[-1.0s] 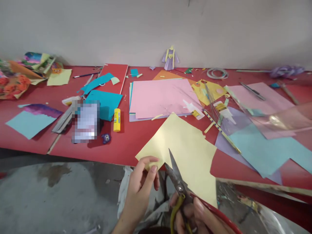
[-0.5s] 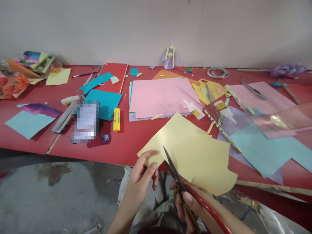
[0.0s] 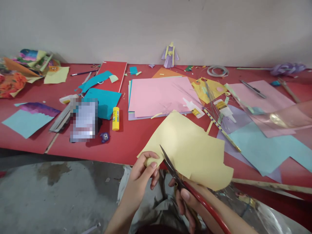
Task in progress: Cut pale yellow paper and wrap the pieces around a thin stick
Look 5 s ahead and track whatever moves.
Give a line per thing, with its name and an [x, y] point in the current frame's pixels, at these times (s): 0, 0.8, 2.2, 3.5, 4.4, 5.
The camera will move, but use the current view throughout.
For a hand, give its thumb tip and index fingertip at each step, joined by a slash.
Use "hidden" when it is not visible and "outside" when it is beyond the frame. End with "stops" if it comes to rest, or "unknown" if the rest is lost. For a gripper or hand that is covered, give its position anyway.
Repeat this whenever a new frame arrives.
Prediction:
red-handled scissors: [179, 183] [179, 186] [180, 180] [181, 177] stops
large pale yellow paper sheet: [186, 148] [181, 146] [178, 144] [176, 139] [179, 139] [181, 143]
left hand: [155, 160]/[157, 159] [152, 156]/[154, 157] [155, 156]/[152, 143] [152, 154]/[144, 136] [154, 156]/[145, 135] [156, 161]/[148, 136]
right hand: [179, 188]/[171, 188] [184, 198]/[179, 209] [179, 190]/[182, 200] [181, 190]/[181, 194] [184, 189]/[177, 193] unknown

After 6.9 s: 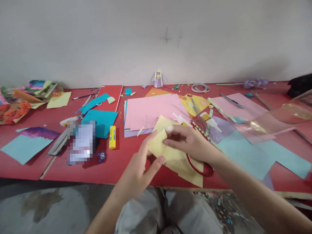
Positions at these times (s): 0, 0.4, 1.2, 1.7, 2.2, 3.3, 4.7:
small pale yellow paper square: [159, 144] [169, 118] [175, 115] [165, 122] [167, 122] [168, 123] [169, 121]
thin stick frame with yellow paper-wrapped end: [143, 127] [145, 129] [148, 134] [145, 134] [147, 131] [148, 132] [152, 121]
left hand: [161, 156]/[156, 132] [149, 126]/[155, 118] [157, 128]/[158, 128] [157, 133]/[155, 131] [158, 129]/[154, 125] [161, 129]/[157, 125] [158, 126]/[162, 117]
right hand: [163, 141]/[169, 142] [172, 115]/[175, 118] [180, 113]/[182, 114] [170, 120]/[170, 121] stops

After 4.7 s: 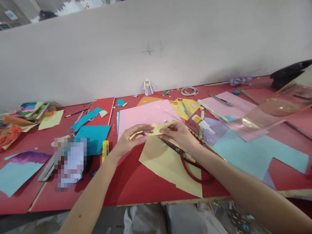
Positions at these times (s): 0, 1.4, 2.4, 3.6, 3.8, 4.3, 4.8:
small pale yellow paper square: [159, 129] [154, 128] [156, 129] [154, 128] [152, 128] stops
thin stick frame with yellow paper-wrapped end: [141, 132] [135, 138] [136, 140] [135, 137] [134, 135] [135, 136] [134, 139]
left hand: [148, 137]/[151, 127] [148, 133]/[147, 135] [153, 138]/[148, 135] [150, 134]/[147, 135] [148, 131]/[145, 132] [151, 133]/[147, 135] [150, 137]/[147, 136]
right hand: [159, 130]/[160, 128] [158, 132]/[157, 129] [156, 134]/[155, 131] [157, 129]/[160, 124] [161, 127]/[164, 118] [154, 135]/[153, 132] [154, 136]/[153, 135]

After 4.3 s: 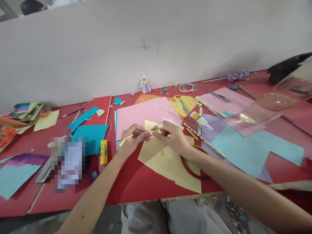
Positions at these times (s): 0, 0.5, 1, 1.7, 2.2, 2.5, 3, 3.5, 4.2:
thin stick frame with yellow paper-wrapped end: [133, 135] [133, 138] [135, 138] [136, 138] [138, 142] [137, 141] [140, 141] [140, 141] [141, 146]
left hand: [149, 132]/[145, 133] [149, 135]/[146, 135] [152, 138]/[148, 134] [151, 137]/[148, 136] [152, 139]/[153, 138] [152, 138]/[154, 137] [152, 138]/[153, 135] [151, 137]/[153, 135] [150, 139]/[153, 138]
right hand: [153, 133]/[152, 130] [153, 134]/[152, 133] [152, 134]/[152, 134] [153, 134]/[150, 134] [154, 132]/[153, 133] [155, 132]/[156, 130] [158, 129]/[159, 126] [158, 128]/[160, 125] [157, 130]/[160, 128]

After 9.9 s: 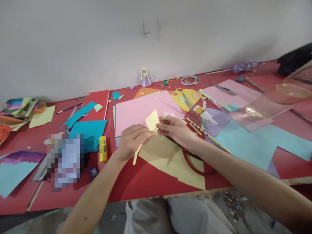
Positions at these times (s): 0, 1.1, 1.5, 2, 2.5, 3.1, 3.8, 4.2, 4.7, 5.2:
thin stick frame with yellow paper-wrapped end: [140, 146] [133, 133] [133, 133] [133, 132] [133, 133] stops
left hand: [152, 135]/[155, 135] [150, 130]/[150, 130] [150, 129]/[149, 129] [149, 128]/[149, 129] [150, 129]/[150, 130] [151, 129]/[149, 130] [151, 130]/[150, 130] stops
right hand: [158, 125]/[159, 121] [157, 125]/[160, 125] [159, 124]/[162, 117] [158, 125]/[158, 124] [155, 130]/[156, 129] stops

